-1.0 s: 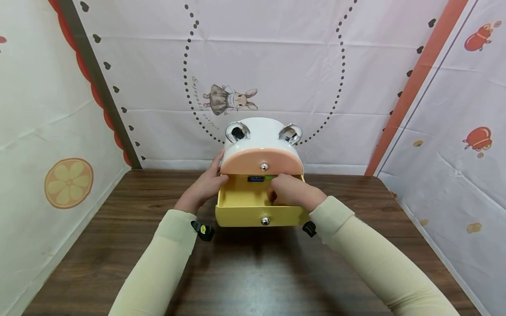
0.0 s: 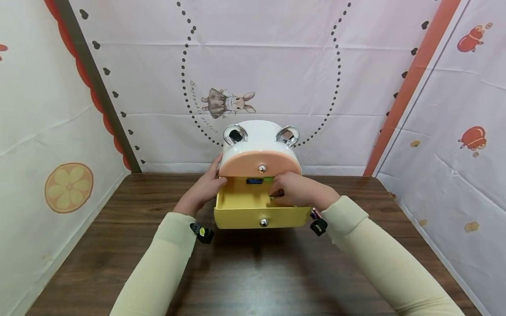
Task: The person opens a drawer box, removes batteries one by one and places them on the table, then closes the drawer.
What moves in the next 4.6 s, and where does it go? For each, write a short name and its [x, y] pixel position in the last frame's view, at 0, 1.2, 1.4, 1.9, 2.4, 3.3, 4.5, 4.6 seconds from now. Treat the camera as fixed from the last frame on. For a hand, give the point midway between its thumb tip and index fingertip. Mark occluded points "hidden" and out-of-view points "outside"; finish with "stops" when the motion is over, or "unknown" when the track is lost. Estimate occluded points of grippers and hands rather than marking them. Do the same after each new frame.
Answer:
green and black battery: [273, 198] [288, 188] [292, 186] [308, 187] [318, 188] [317, 200] hidden hidden
right hand: [274, 200] [286, 189] [289, 187] [300, 184] [310, 185] [312, 195] [304, 213] [305, 213]

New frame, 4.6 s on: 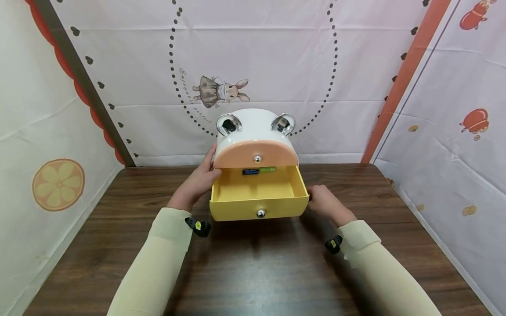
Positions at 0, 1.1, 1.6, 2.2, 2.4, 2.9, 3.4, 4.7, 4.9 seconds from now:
right hand: [302, 204] [300, 207] [303, 207] [302, 195] [301, 189] [302, 180] [302, 174] [274, 179] [270, 178]

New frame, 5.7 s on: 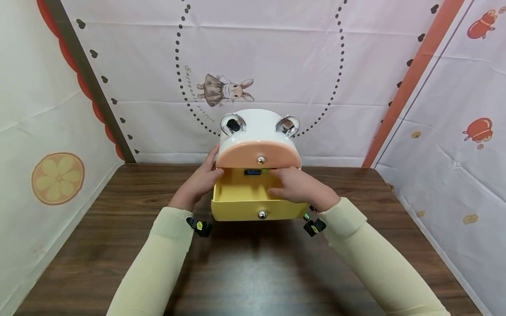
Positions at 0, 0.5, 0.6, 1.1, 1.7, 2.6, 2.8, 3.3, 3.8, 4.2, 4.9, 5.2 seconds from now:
light green battery: [266, 171] hidden hidden hidden hidden hidden [266, 193] [266, 193] [271, 184] [279, 178] [296, 173] [300, 173]

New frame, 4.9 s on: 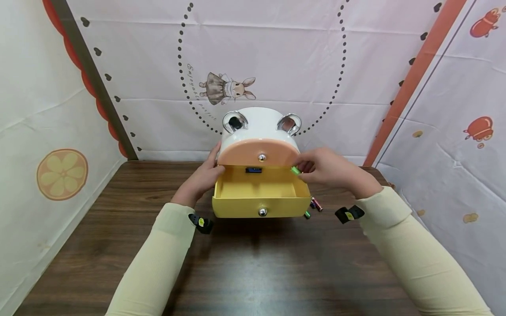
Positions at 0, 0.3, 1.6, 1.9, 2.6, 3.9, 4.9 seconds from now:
light green battery: [296, 171] [301, 172] [318, 192] [318, 196] [316, 204] [311, 212] [314, 214]
right hand: [292, 174] [296, 173] [313, 190] [313, 194] [312, 203] [309, 212] [310, 201]

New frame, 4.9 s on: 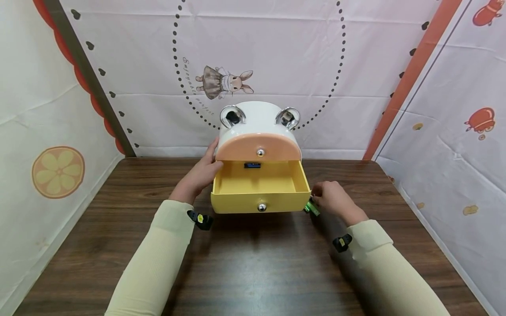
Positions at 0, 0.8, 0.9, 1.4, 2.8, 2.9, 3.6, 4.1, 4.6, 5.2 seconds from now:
blue and black battery: [252, 165] [252, 165] [252, 165] [252, 165] [253, 189] [253, 193] hidden hidden [261, 187] [269, 178]
right hand: [309, 197] [307, 171] [302, 172] [275, 178] [254, 189] [254, 190] [248, 203] [252, 197] [257, 189] [265, 181]

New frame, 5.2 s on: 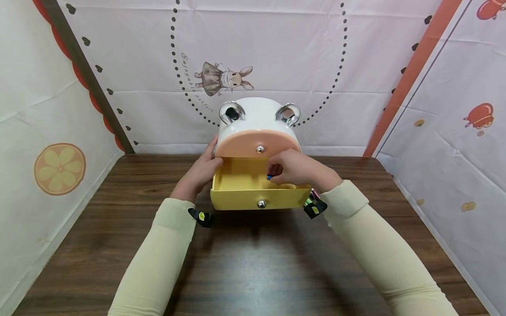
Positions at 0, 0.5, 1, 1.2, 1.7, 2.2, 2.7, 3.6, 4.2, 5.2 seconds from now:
blue and black battery: [271, 176] [281, 175] [294, 175] [300, 176] [312, 173] [316, 174] [328, 185] [328, 197] [328, 203] [328, 204]
right hand: [267, 180] [276, 177] [288, 174] [293, 173] [305, 170] [312, 170] [323, 181] [322, 194] [321, 199] [323, 188]

